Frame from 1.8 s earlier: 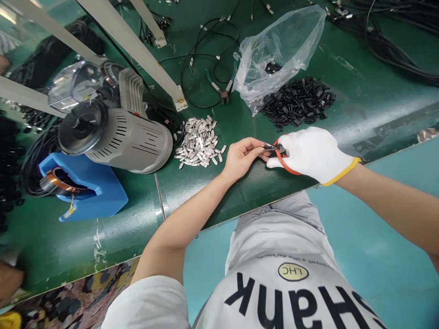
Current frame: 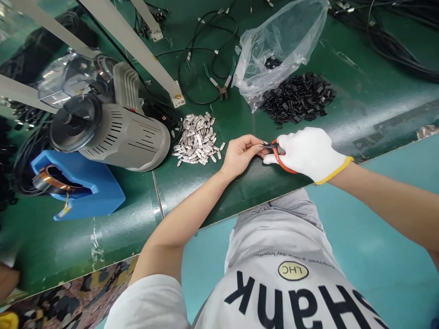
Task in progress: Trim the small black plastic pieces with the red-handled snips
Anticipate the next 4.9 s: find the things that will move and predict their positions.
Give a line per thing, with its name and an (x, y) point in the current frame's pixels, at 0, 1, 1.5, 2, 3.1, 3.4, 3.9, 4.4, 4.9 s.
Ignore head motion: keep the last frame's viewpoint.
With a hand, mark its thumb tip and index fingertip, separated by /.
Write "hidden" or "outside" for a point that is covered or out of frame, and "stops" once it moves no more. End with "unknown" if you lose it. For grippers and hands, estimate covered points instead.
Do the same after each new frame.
red-handled snips: (276, 151) (275, 150) (274, 149) (273, 149) (273, 149) (272, 149) (278, 143) (293, 120) (284, 134)
small black plastic piece with metal insert: (266, 146) (266, 146) (265, 145) (264, 144) (264, 144) (263, 143) (261, 142) (260, 140) (247, 158)
left hand: (267, 145)/(265, 147) (266, 145)/(263, 146) (266, 145)/(262, 147) (264, 143)/(261, 145) (263, 144)/(261, 146) (263, 142)/(260, 144) (262, 139)/(261, 141) (257, 135)/(261, 138) (255, 134)/(259, 136)
right hand: (269, 157)/(288, 148) (265, 156)/(285, 148) (264, 155)/(282, 146) (264, 153)/(284, 148) (264, 153)/(282, 147) (262, 152)/(282, 147) (263, 141)/(276, 149) (293, 103)/(280, 129) (268, 138)/(270, 133)

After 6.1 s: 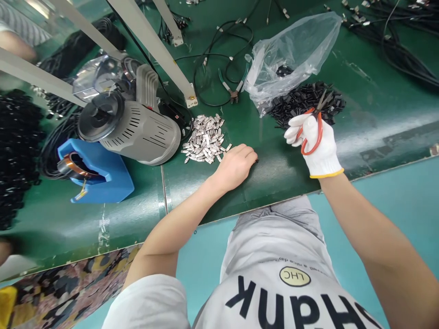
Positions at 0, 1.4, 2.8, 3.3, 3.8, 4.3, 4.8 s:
red-handled snips: (315, 122) (283, 148) (270, 159) (271, 159) (271, 159) (270, 160) (275, 156)
small black plastic piece with metal insert: hidden (252, 153) (250, 157) (250, 156) (248, 156) (249, 163) (253, 154)
left hand: (254, 159)/(254, 161) (254, 155)/(250, 152) (251, 156)/(247, 154) (250, 155)/(247, 153) (248, 153)/(246, 150) (248, 160)/(247, 157) (251, 156)/(251, 154)
right hand: (306, 117)/(292, 124) (268, 150)/(272, 147) (269, 163)/(283, 156) (268, 164)/(286, 157) (269, 162)/(285, 157) (270, 163)/(283, 163) (268, 161)/(279, 151)

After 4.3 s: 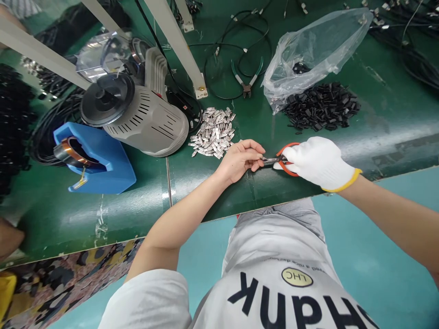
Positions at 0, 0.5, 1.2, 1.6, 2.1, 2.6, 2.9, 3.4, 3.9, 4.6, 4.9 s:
red-handled snips: (283, 159) (288, 155) (304, 142) (284, 158) (284, 159) (282, 159) (281, 160) (282, 160) (286, 158) (283, 159) (281, 160)
small black plastic piece with metal insert: (265, 160) (270, 151) (264, 149) (265, 156) (265, 158) (264, 158) (264, 158) (263, 157) stops
left hand: (264, 157)/(262, 153) (270, 153)/(267, 152) (264, 149)/(257, 153) (268, 154)/(258, 158) (267, 158)/(259, 160) (266, 158)/(258, 161) (265, 159)/(258, 162) (263, 156)/(257, 160) stops
right hand: (284, 161)/(295, 162) (282, 160)/(291, 150) (296, 151)/(317, 141) (284, 162)/(297, 157) (285, 162)/(297, 158) (284, 163)/(295, 158) (283, 164)/(295, 160) (283, 161)/(298, 161) (282, 166)/(297, 155) (280, 163)/(294, 154) (279, 165)/(292, 155)

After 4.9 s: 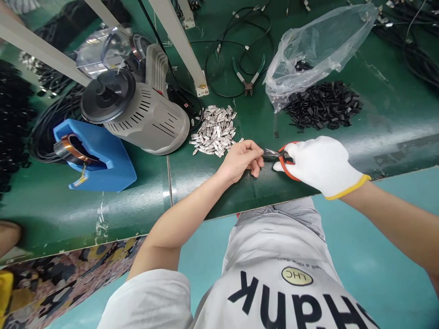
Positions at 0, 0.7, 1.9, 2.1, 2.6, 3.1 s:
red-handled snips: (283, 158) (283, 159) (311, 141) (303, 144) (306, 130) (289, 160)
small black plastic piece with metal insert: (266, 153) (265, 154) (262, 145) (262, 142) (261, 142) (268, 152)
left hand: (268, 151)/(258, 155) (266, 151)/(258, 155) (264, 141)/(256, 147) (262, 139)/(255, 146) (261, 140)/(255, 146) (271, 149)/(263, 154)
right hand: (281, 163)/(294, 154) (284, 161)/(297, 156) (304, 148)/(326, 143) (298, 149)/(317, 147) (294, 138)/(320, 141) (284, 167)/(301, 161)

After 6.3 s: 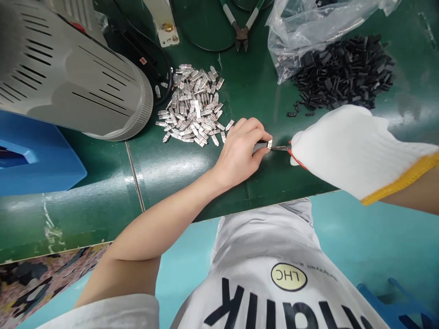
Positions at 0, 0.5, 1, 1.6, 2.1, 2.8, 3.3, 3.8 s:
red-handled snips: hidden hidden (297, 147) (335, 141) (352, 135) (354, 128) (356, 126) (369, 125)
left hand: (264, 146)/(270, 141) (264, 148)/(270, 141) (266, 151)/(269, 149) (277, 62)/(284, 61) (331, 18)/(337, 20) (323, 25)/(329, 22) outside (312, 113)/(312, 114)

